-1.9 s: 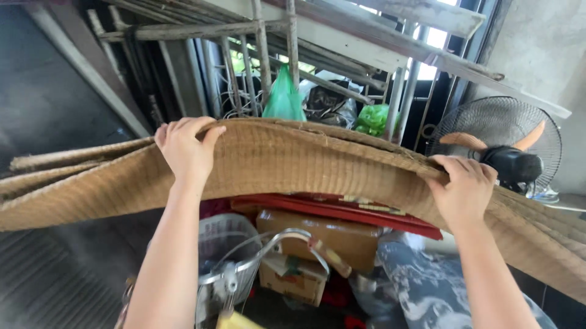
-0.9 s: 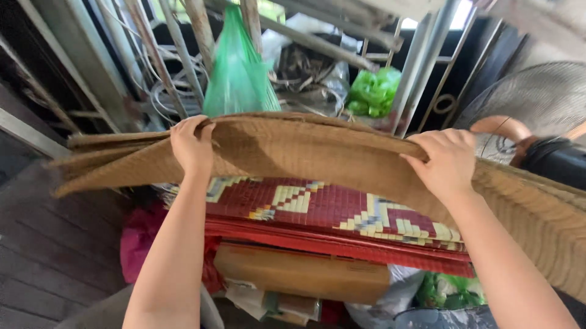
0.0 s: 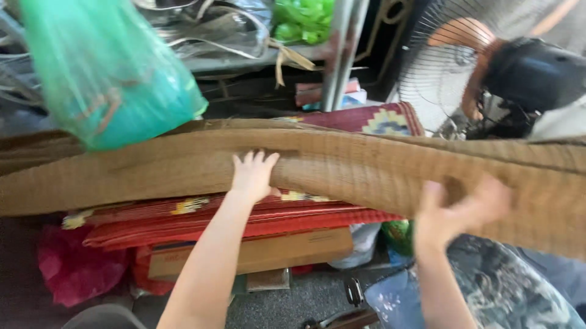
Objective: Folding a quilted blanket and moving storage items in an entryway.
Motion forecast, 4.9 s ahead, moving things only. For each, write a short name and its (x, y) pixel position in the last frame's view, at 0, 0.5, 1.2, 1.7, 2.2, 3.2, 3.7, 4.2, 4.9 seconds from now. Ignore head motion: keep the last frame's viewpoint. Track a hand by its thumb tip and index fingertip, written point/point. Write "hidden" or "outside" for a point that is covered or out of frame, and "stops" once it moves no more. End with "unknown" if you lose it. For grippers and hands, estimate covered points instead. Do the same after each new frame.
long brown woven straw mat: (284, 166) (297, 157) (287, 140) (280, 152) (288, 118) (269, 155) (266, 153) (275, 154) (272, 165)
left hand: (279, 200)/(276, 152) (280, 186)/(274, 152) (257, 177)/(241, 142) (272, 186)/(249, 146) (319, 141)/(313, 105) (261, 199)/(236, 162) (246, 200)/(241, 160) (245, 205)/(241, 164) (407, 268)/(402, 232)
right hand: (427, 185)/(483, 180) (528, 220)/(515, 214) (522, 92)/(502, 79) (441, 116)/(424, 122) (450, 84)/(430, 80) (313, 186)/(316, 151) (306, 192)/(303, 152) (313, 200)/(308, 170) (421, 246)/(432, 231)

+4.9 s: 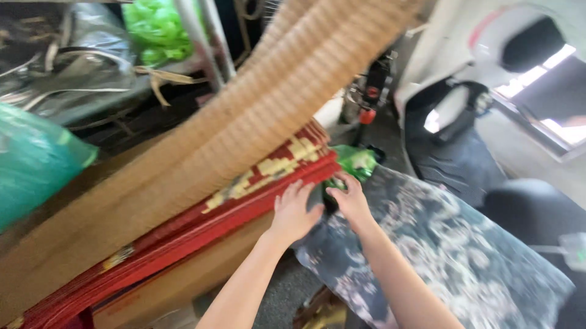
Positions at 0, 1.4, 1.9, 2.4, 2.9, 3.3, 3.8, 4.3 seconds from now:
long brown woven straw mat: (188, 169) (188, 169) (188, 169) (188, 169) (210, 149) (206, 167) (232, 175) (228, 188)
left hand: (320, 210)/(309, 184) (372, 233)/(354, 213) (334, 196)/(330, 175) (329, 177)/(320, 161) (309, 142)/(303, 113) (304, 107)/(275, 84) (324, 96)/(301, 91) (345, 109)/(340, 122)
right hand: (333, 189)/(339, 174) (452, 250)/(444, 230) (368, 205)/(363, 191) (331, 177)/(324, 168) (346, 53)/(359, 58) (373, 78)/(372, 70) (394, 126)/(391, 121) (395, 139)/(388, 135)

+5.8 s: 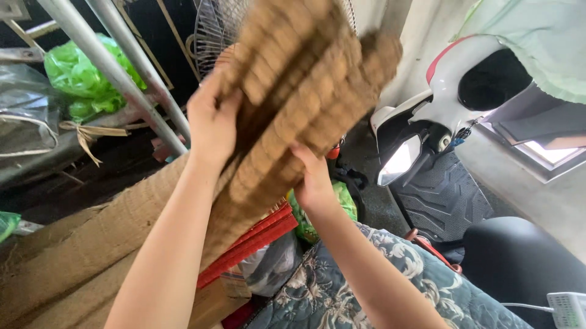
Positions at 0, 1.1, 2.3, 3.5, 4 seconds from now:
long brown woven straw mat: (151, 228) (161, 240) (168, 253) (163, 258) (151, 241)
left hand: (232, 88)/(228, 59) (201, 260)/(197, 213) outside outside outside
right hand: (298, 146)/(297, 133) (327, 167)/(315, 163) (160, 306)/(155, 279) outside/(155, 315) (124, 231)/(130, 214)

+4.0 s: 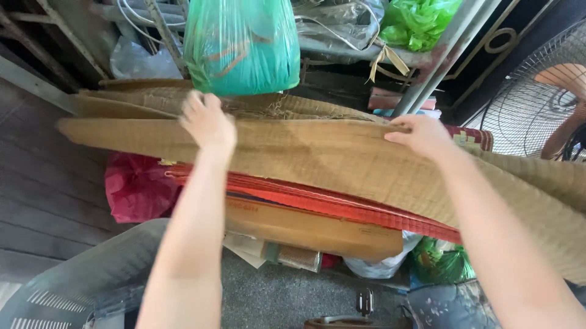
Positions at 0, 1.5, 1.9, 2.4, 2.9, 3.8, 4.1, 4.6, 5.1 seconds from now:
long brown woven straw mat: (325, 157) (307, 165) (308, 163) (323, 166) (328, 171) (338, 151) (330, 225) stops
folded blue floral quilt: (453, 309) (453, 309) (453, 309) (453, 309) (453, 309) (453, 309) (453, 309) outside outside
left hand: (232, 124)/(223, 111) (245, 150)/(221, 148) (251, 126)/(227, 132) (279, 127)/(262, 114) (295, 136)/(281, 119) (405, 207)/(395, 173) outside/(495, 298) outside/(392, 300) outside/(395, 309)
right hand: (384, 142)/(387, 133) (358, 176)/(361, 153) (367, 174)/(372, 151) (366, 149)/(380, 126) (373, 155)/(384, 135) (426, 225)/(446, 199) outside/(539, 313) outside outside

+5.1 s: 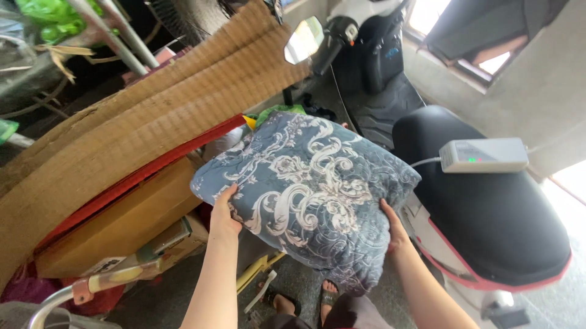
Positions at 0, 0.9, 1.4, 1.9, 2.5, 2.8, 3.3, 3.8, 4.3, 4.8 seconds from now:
long brown woven straw mat: (128, 128) (128, 128) (128, 128) (128, 128) (128, 128) (128, 128) (277, 91) (306, 86) (297, 94) (273, 118)
folded blue floral quilt: (311, 187) (204, 126) (159, 105) (188, 140) (192, 144) (187, 140) (217, 115) stops
left hand: (235, 184)/(237, 186) (65, 168)/(76, 155) (106, 175)/(110, 172) (120, 154)/(98, 145) (171, 150)/(155, 149) (174, 145)/(162, 138) (320, 82)/(318, 77) (351, 54)/(347, 58) (340, 52)/(338, 59) (331, 68)/(329, 74)
right hand: (379, 199)/(363, 203) (278, 67)/(264, 66) (221, 71)/(225, 73) (232, 112)/(243, 111) (246, 115)/(256, 106) (299, 106)/(307, 96) (351, 59)/(356, 54) (356, 55)/(351, 50) (349, 54)/(349, 53) (354, 56)/(352, 50)

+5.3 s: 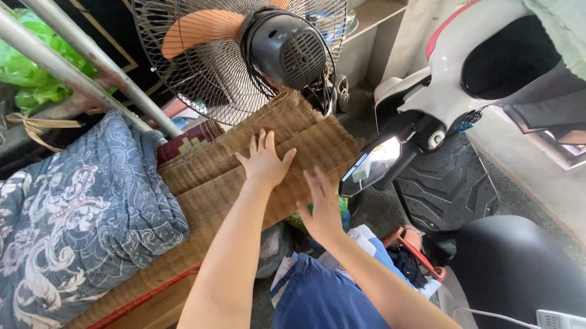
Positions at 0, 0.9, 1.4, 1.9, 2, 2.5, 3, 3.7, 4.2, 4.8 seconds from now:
long brown woven straw mat: (160, 265) (160, 271) (154, 277) (157, 271) (160, 268) (160, 268) hidden hidden hidden hidden
left hand: (293, 152)/(271, 132) (295, 178)/(278, 152) (295, 185)/(279, 156) (302, 196)/(285, 172) (312, 208)/(295, 183) outside outside unknown
right hand: (296, 203)/(303, 171) (321, 166)/(340, 155) (306, 157)/(333, 136) (317, 184)/(344, 166) (322, 197)/(346, 176) outside outside unknown

